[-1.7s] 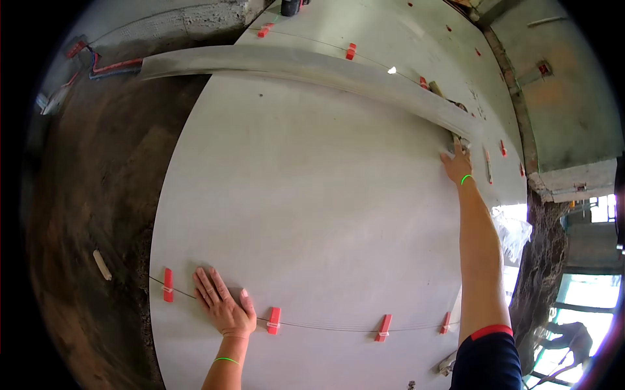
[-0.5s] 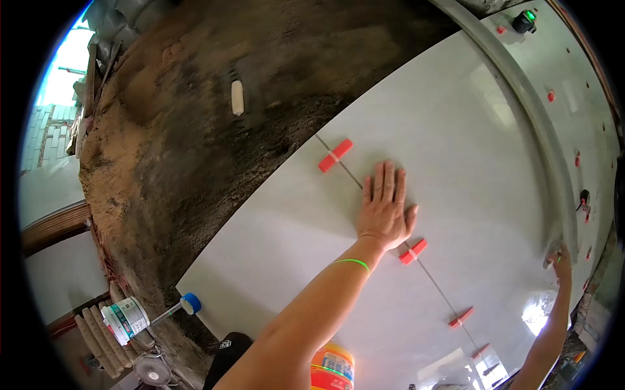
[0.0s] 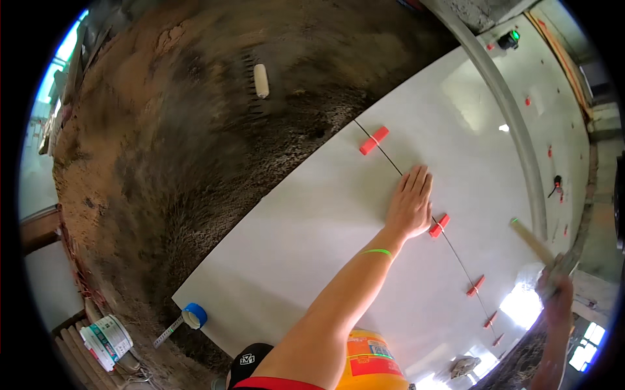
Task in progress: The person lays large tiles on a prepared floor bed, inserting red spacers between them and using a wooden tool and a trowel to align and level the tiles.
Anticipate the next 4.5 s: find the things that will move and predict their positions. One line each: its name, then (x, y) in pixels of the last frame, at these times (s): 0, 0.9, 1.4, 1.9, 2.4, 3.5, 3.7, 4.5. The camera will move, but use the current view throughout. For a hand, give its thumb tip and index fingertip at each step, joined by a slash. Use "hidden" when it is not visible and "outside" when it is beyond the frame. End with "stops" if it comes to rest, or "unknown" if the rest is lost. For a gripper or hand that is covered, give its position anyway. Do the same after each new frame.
hammer with wooden handle: (538, 251) hidden hidden hidden hidden (73, 185) (110, 158) (264, 124)
notched trowel with pale handle: (261, 81) (261, 81) (261, 81) (261, 81) (261, 81) (268, 88) (267, 95) (308, 27)
left hand: (427, 201)/(423, 173) (287, 303)/(278, 282) (284, 319)/(282, 295) (134, 343)/(135, 340) (91, 261)/(94, 264) (247, 96)/(272, 102) (254, 104)/(263, 110) (268, 100)/(271, 108)
right hand: (559, 272)/(554, 259) outside outside outside outside (62, 174)/(74, 187) (94, 140)/(106, 158) (241, 100)/(256, 110)

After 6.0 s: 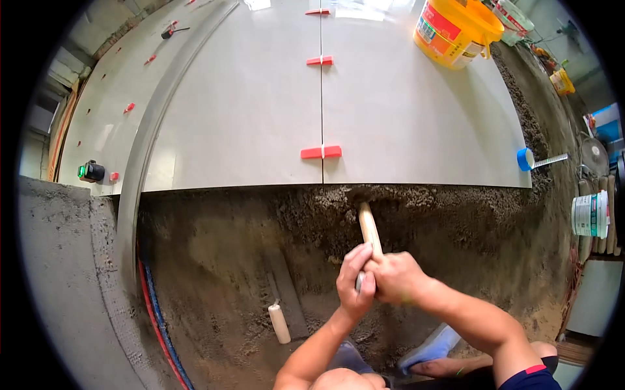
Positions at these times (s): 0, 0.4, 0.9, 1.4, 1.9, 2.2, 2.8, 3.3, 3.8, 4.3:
hammer with wooden handle: (371, 244) (372, 237) (341, 255) (347, 252) (357, 244) (367, 242) (371, 254) (397, 274) (435, 271) (478, 258)
left hand: (371, 276)/(371, 250) (364, 261)/(363, 233) (292, 237)/(294, 223) (333, 185)/(315, 166) (331, 179)/(314, 162) (333, 180)/(316, 164) (332, 180)/(315, 165) (325, 181)/(308, 166) (314, 183)/(299, 168) (302, 184)/(291, 166)
right hand: (370, 286)/(370, 276) (373, 276)/(372, 260) (338, 297)/(335, 282) (340, 297)/(339, 281) (352, 290)/(351, 283) (369, 289)/(366, 280) (371, 304)/(368, 293) (400, 329)/(396, 312) (447, 318)/(445, 306) (481, 294)/(488, 281)

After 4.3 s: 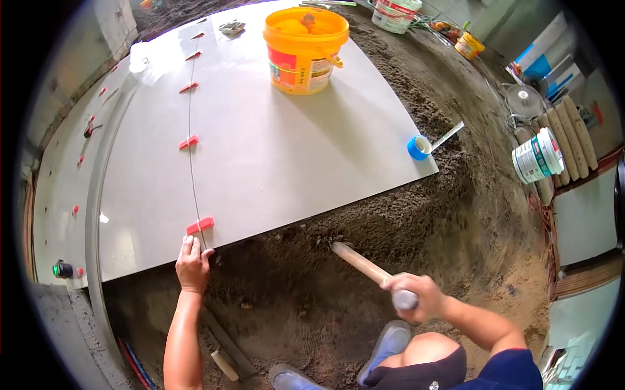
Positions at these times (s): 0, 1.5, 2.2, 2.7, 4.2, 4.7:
hammer with wooden handle: (376, 273) (456, 215) (452, 239) (421, 250) (332, 259) (313, 270)
left hand: (209, 250)/(196, 238) (200, 252)/(193, 238) (198, 253)/(189, 239) (207, 251)/(197, 239) (221, 244)/(207, 231) (221, 244)/(208, 233)
right hand: (395, 305)/(395, 292) (464, 225)/(462, 223) (465, 255)/(467, 248) (430, 270)/(430, 258) (347, 289)/(343, 284) (328, 301)/(322, 293)

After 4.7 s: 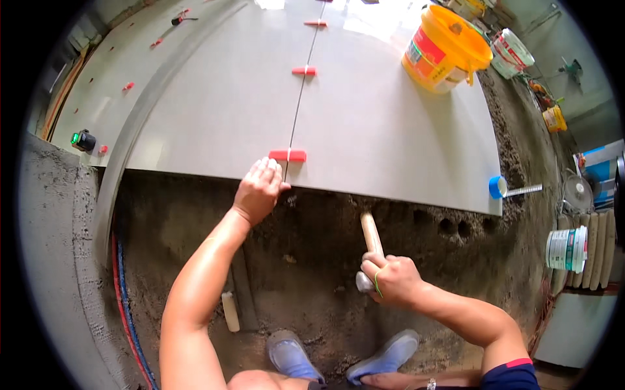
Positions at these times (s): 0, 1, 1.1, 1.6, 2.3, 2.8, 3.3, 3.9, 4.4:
hammer with wooden handle: (373, 250) (370, 246) (361, 245) (369, 243) (355, 284) (347, 290) (364, 281) (411, 309) (411, 268)
left hand: (286, 186)/(276, 168) (290, 185)/(279, 165) (288, 186)/(277, 167) (286, 191)/(275, 171) (286, 190)/(275, 170) (286, 189)/(276, 171) (302, 212)/(286, 179) (284, 188)/(267, 182) (273, 185)/(264, 180)
right hand: (373, 286)/(372, 275) (368, 300)/(368, 290) (360, 290)/(358, 273) (370, 285)/(369, 273) (358, 325)/(357, 313) (350, 325)/(352, 316) (378, 334)/(374, 318) (416, 344)/(410, 324) (397, 322)/(400, 307)

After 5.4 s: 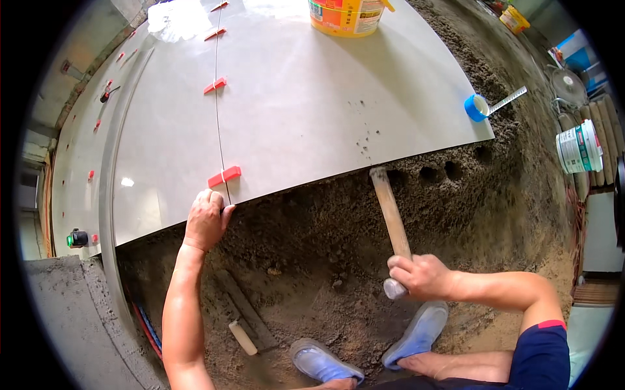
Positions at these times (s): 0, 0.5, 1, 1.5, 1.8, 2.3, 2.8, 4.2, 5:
hammer with wooden handle: (395, 231) (395, 242) (396, 239) (393, 227) (398, 243) (393, 227) (397, 225) (436, 273) (531, 259)
left hand: (231, 207)/(220, 204) (231, 207)/(220, 205) (230, 206)/(219, 204) (232, 206)/(221, 203) (230, 207)/(219, 204) (233, 206)/(223, 204) (232, 208)/(221, 205) (221, 201)/(206, 189) (281, 218)/(255, 189)
right hand: (400, 284)/(399, 277) (405, 287)/(406, 283) (406, 288)/(406, 282) (401, 274)/(399, 267) (405, 288)/(405, 282) (400, 273)/(398, 266) (402, 277)/(401, 272) (451, 322)/(447, 310) (536, 286)/(540, 259)

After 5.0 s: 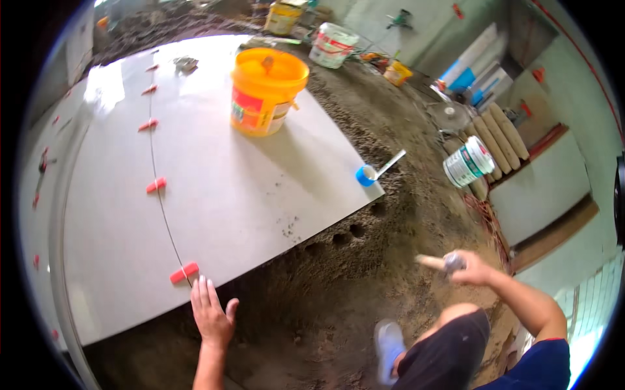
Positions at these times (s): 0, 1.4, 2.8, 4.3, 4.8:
hammer with wooden handle: (439, 263) (383, 147) (395, 153) (438, 211) (438, 211)
orange plastic bucket: (267, 92) (267, 92) (267, 92) (249, 93) (99, 186)
left hand: (236, 300)/(207, 281) (220, 278)/(202, 310) (270, 207)/(243, 205) (252, 100)/(258, 92) (85, 212)/(81, 181)
right hand: (453, 277)/(448, 259) (391, 138)/(388, 143) (402, 147)/(400, 150) (424, 237)/(429, 226) (406, 209)/(392, 195)

